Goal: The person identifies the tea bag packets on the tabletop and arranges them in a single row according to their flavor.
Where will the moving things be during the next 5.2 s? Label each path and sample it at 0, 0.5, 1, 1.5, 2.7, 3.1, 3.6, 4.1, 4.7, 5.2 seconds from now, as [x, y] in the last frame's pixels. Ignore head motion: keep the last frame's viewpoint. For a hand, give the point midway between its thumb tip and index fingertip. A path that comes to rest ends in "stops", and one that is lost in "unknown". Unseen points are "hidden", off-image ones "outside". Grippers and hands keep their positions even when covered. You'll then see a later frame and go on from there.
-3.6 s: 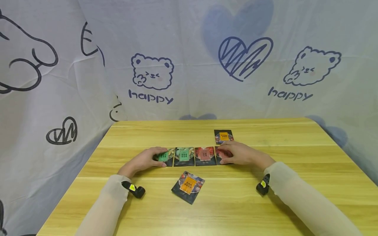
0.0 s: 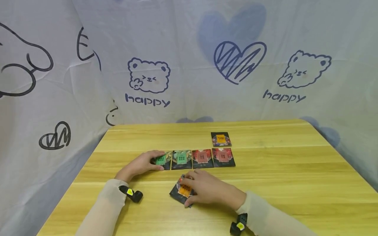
black tea packet with orange label: [185, 191] [186, 190] [186, 191] [196, 193] [210, 193] [214, 191] [221, 189] [226, 189] [231, 188] [241, 183]
right hand: [180, 189] [181, 188] [181, 188] [188, 191] [202, 190] [205, 188] [212, 186] [217, 186] [220, 184] [230, 180]

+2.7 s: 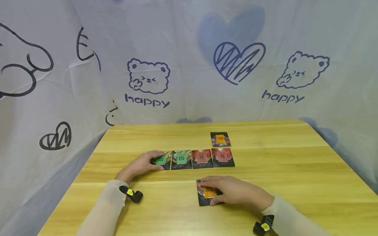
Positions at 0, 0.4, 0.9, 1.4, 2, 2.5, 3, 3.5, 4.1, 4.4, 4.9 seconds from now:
black tea packet with orange label: [210, 192] [213, 190] [220, 188] [225, 188] [231, 188] [241, 183] [241, 182] [245, 183] [250, 180] [250, 177] [252, 173]
right hand: [201, 189] [204, 188] [212, 185] [217, 185] [220, 184] [229, 180] [231, 181] [235, 180] [239, 177] [240, 173] [242, 169]

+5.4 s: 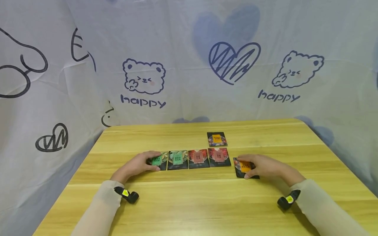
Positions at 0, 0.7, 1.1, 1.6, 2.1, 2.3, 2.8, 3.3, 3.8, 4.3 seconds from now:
black tea packet with orange label: [246, 168] [243, 162] [241, 159] [241, 157] stops
right hand: [236, 164] [233, 159] [232, 156] [231, 155] [231, 154] [230, 154] [227, 146] [218, 141] [210, 136] [209, 139]

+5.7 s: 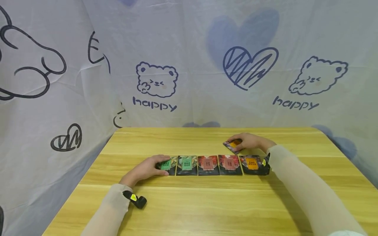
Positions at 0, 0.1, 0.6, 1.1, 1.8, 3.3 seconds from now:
black tea packet with orange label: [234, 145] [236, 144] [247, 145] [264, 148] [272, 152] [278, 160]
right hand: [226, 144] [228, 143] [238, 142] [254, 144] [264, 145] [266, 154]

